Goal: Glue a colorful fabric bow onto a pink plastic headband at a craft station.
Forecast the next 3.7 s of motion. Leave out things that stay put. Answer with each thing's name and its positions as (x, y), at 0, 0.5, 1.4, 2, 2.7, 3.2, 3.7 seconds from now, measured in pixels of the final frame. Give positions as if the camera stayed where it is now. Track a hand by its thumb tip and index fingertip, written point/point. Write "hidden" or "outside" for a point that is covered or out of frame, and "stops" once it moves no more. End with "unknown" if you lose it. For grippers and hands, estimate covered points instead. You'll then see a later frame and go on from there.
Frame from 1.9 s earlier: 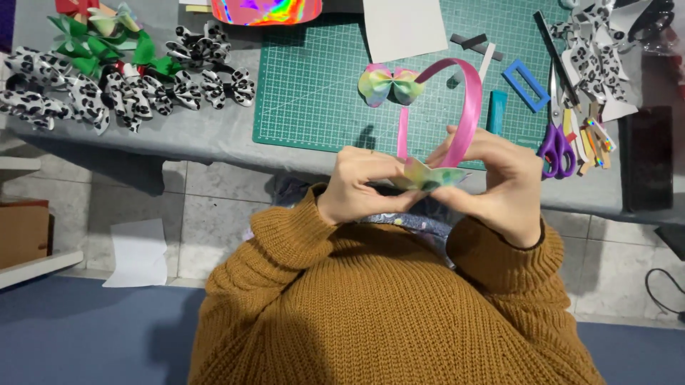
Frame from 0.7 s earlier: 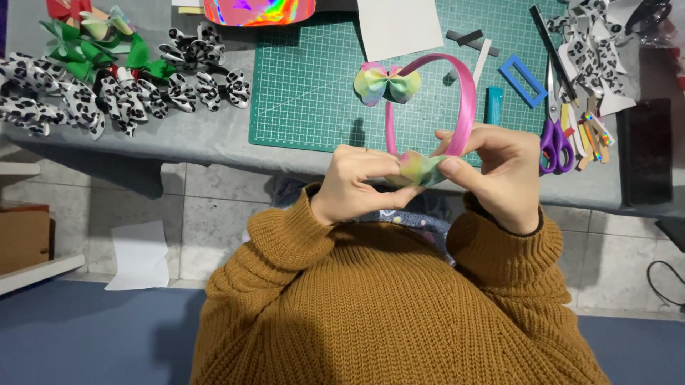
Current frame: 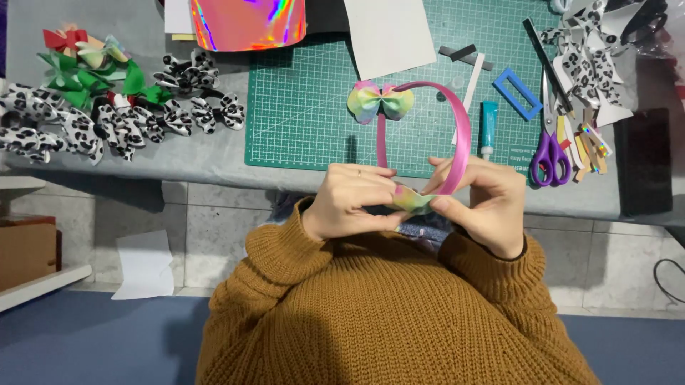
pink plastic headband: (462, 148) (458, 157) (456, 161) stops

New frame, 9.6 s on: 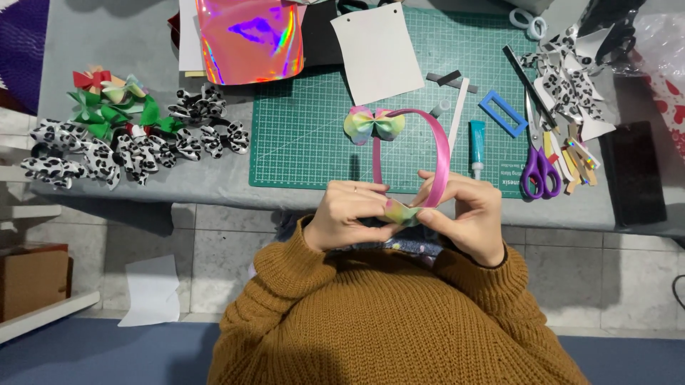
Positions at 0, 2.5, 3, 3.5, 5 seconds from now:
right hand: (419, 211)/(425, 208) (421, 212)/(425, 208) (421, 212)/(425, 208) (420, 213)/(425, 209) (481, 186)/(429, 184)

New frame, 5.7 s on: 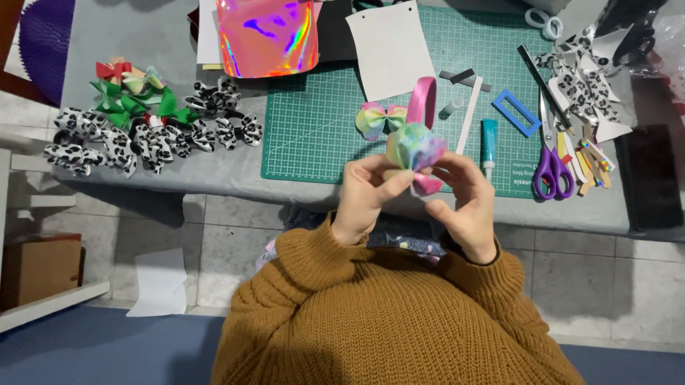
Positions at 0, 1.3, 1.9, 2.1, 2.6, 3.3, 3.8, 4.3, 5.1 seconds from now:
pink plastic headband: (422, 105) (394, 89) (361, 115) (376, 100) (413, 128) (454, 168) (454, 168) (439, 169) (434, 175)
pastel rainbow fabric bow: (416, 156) (419, 144) (403, 155) (413, 167) (422, 178) (422, 182) (424, 200) (422, 192) (420, 201)
teal glue tube: (489, 145) (489, 145) (489, 145) (489, 145) (489, 145) (489, 145) (489, 145) (481, 143) (551, 196)
left hand: (410, 177)/(417, 167) (410, 161)/(416, 146) (374, 194)/(345, 132) (400, 193)/(398, 152) (407, 209)/(398, 184) (407, 214)/(397, 193) (415, 219)/(412, 204) (414, 205)/(409, 196) (410, 214)/(403, 206)
right hand: (429, 199)/(440, 154) (419, 165)/(459, 131) (414, 174)/(450, 125) (409, 181)/(440, 123) (416, 198)/(428, 131) (425, 207)/(422, 139) (483, 162)/(497, 145) (479, 160)/(499, 145) (582, 204)/(599, 181)

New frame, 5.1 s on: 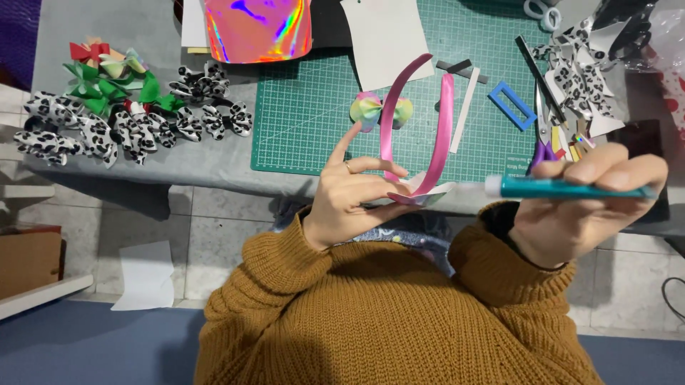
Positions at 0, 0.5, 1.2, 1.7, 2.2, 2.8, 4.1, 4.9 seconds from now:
pink plastic headband: (437, 166) (445, 170) (446, 169) (444, 168) (444, 167) (440, 162) (443, 147) (445, 153)
pastel rainbow fabric bow: (422, 192) (420, 196) (420, 197) (420, 196) (423, 196) (423, 192) (417, 178) (417, 187)
teal glue tube: (557, 188) (539, 200) (528, 206) (525, 214) (512, 241) (557, 189) (491, 125) (491, 125)
right hand: (588, 197)/(605, 173) (580, 207)/(579, 190) (567, 214)/(575, 200) (556, 213)/(573, 210) (557, 263)/(562, 250) (590, 199)/(593, 189) (430, 178)/(471, 105) (433, 173)/(477, 134)

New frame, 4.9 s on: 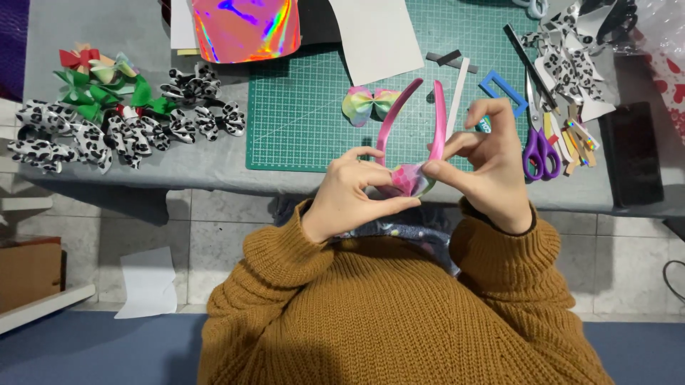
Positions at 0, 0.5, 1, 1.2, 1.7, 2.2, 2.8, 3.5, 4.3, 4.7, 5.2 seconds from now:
pink plastic headband: (438, 144) (442, 149) (448, 157) (451, 158) (449, 169) stops
pastel rainbow fabric bow: (411, 180) (411, 184) (414, 192) (416, 195) (415, 202) stops
left hand: (413, 206)/(399, 193) (413, 209)/(400, 196) (413, 217)/(404, 199) (414, 220)/(406, 203) (413, 222)/(408, 205) (415, 219)/(408, 203) (417, 222)/(410, 205) stops
right hand: (427, 165)/(470, 123) (429, 172)/(475, 132) (433, 178)/(481, 147) (434, 182)/(484, 145) (433, 192)/(478, 157) (433, 187)/(478, 151) (433, 190)/(478, 155) (434, 192)/(479, 161) stops

